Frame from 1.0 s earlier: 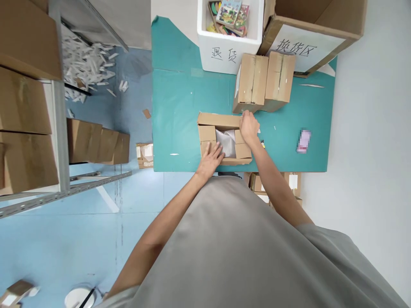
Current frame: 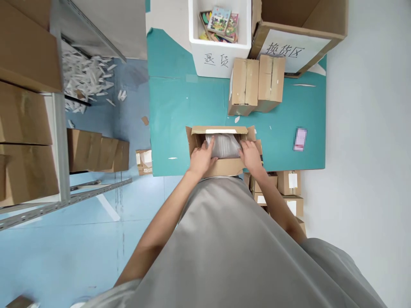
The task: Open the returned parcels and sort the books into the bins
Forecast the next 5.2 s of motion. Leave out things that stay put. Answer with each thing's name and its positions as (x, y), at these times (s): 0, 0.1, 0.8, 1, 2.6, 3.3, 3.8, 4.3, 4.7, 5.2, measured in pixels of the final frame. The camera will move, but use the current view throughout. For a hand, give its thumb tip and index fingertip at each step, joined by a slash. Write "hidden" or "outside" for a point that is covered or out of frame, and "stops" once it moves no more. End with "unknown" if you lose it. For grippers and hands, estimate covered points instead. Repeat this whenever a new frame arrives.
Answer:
white foam wrapping sheet: (223, 145) (224, 145) (226, 142) (214, 137) (158, 114) stops
green checkered book: hidden hidden hidden hidden (224, 143) (234, 125) (221, 135) (228, 162) (244, 188) (268, 199)
left hand: (215, 156)/(213, 138) (217, 156)/(217, 138) (226, 151)/(227, 136) (203, 129)/(206, 120) (200, 143)/(207, 134) (194, 127)/(198, 118) (217, 149)/(209, 135) (213, 181)/(216, 164) (242, 210)/(235, 192) (263, 212)/(252, 184)
right hand: (239, 150)/(237, 140) (232, 152)/(233, 137) (225, 143)/(222, 130) (215, 140)/(216, 118) (215, 150)/(214, 147) (259, 133)/(256, 127) (240, 135)/(235, 122) (251, 161)/(246, 137) (264, 188)/(266, 169) (283, 207)/(274, 187)

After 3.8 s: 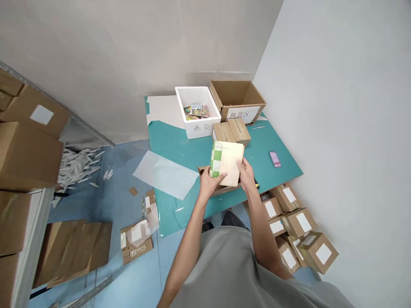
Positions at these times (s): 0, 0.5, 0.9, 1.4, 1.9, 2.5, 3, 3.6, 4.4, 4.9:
green checkered book: (227, 163) (232, 170) (242, 187) (257, 184) (239, 170) (228, 158) (211, 156) (218, 149) (225, 147) (235, 135)
left hand: (227, 172)/(217, 168) (236, 189)/(230, 183) (263, 210)/(251, 203) (277, 204)/(260, 189) (244, 178)/(239, 177) (224, 168)/(222, 160) (207, 158)/(206, 160) (218, 150)/(208, 144) (231, 138)/(234, 139) (241, 134)/(232, 135)
right hand: (239, 157)/(232, 154) (252, 169)/(243, 159) (270, 190)/(264, 178) (287, 193)/(275, 185) (260, 173)/(260, 164) (235, 155)/(232, 154) (222, 149)/(222, 148) (229, 140)/(222, 144) (233, 147)/(230, 139) (247, 132)/(239, 134)

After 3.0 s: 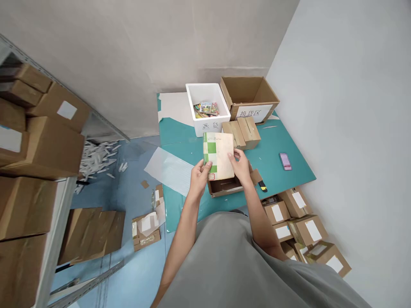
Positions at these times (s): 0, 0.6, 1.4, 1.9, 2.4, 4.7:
green checkered book: (218, 156) (226, 149) (232, 147) (243, 135) (245, 124) (238, 100)
left hand: (214, 160)/(213, 160) (225, 151)/(215, 144) (240, 139)/(243, 139) (250, 135)/(241, 135) (253, 119)/(247, 122) (203, 177)/(209, 176)
right hand: (230, 150)/(230, 149) (238, 141)/(231, 145) (242, 147)/(239, 139) (258, 133)/(249, 133) (258, 117)/(254, 120) (254, 171)/(252, 173)

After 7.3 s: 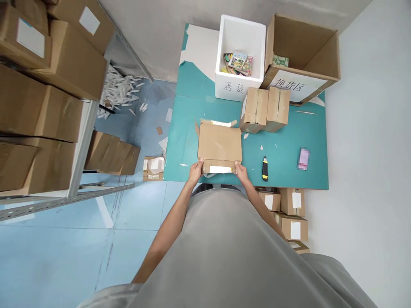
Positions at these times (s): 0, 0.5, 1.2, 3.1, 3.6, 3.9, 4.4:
brown cardboard parcel: (220, 146) (219, 147) (215, 136) (224, 150) (234, 155) (231, 158) (226, 151)
left hand: (204, 157)/(203, 168) (200, 160)/(202, 170) (222, 165)/(222, 159) (202, 155)/(204, 137) (205, 173)/(212, 154) (201, 179)/(209, 160) (188, 185)/(202, 170)
right hand: (235, 159)/(239, 169) (233, 162)/(232, 171) (228, 150)/(230, 159) (223, 161)/(222, 156) (252, 183)/(249, 182) (271, 163)/(259, 167) (252, 166)/(247, 162)

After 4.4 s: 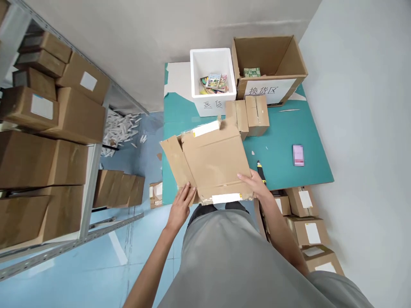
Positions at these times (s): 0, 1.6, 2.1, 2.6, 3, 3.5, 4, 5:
brown cardboard parcel: (213, 164) outside (231, 275) (231, 275) (231, 275) hidden hidden hidden
brown cardboard parcel: (237, 117) (237, 117) (237, 117) (237, 117) (237, 117) (237, 117) (235, 121) (213, 174)
right hand: (237, 175)/(234, 171) outside outside (249, 302)/(251, 294) (249, 228)/(251, 224) (234, 161)/(247, 154) (223, 129)/(247, 126) (221, 185)/(233, 167)

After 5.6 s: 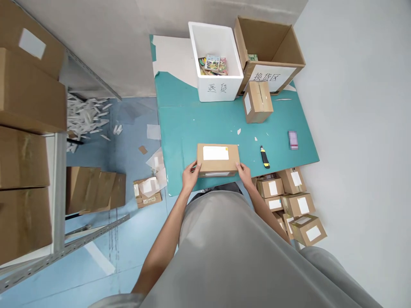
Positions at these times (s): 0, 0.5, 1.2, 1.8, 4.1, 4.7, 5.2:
brown cardboard parcel: (218, 159) (217, 163) (217, 168) (216, 163) (232, 165) (201, 171) (197, 171)
left hand: (200, 164)/(199, 161) (199, 179)/(199, 175) (198, 169)/(197, 169) (199, 175)/(199, 171) (239, 180)/(236, 168) (180, 175)/(182, 177) unknown
right hand: (237, 163)/(233, 165) (235, 172)/(232, 171) (239, 165)/(236, 166) unknown

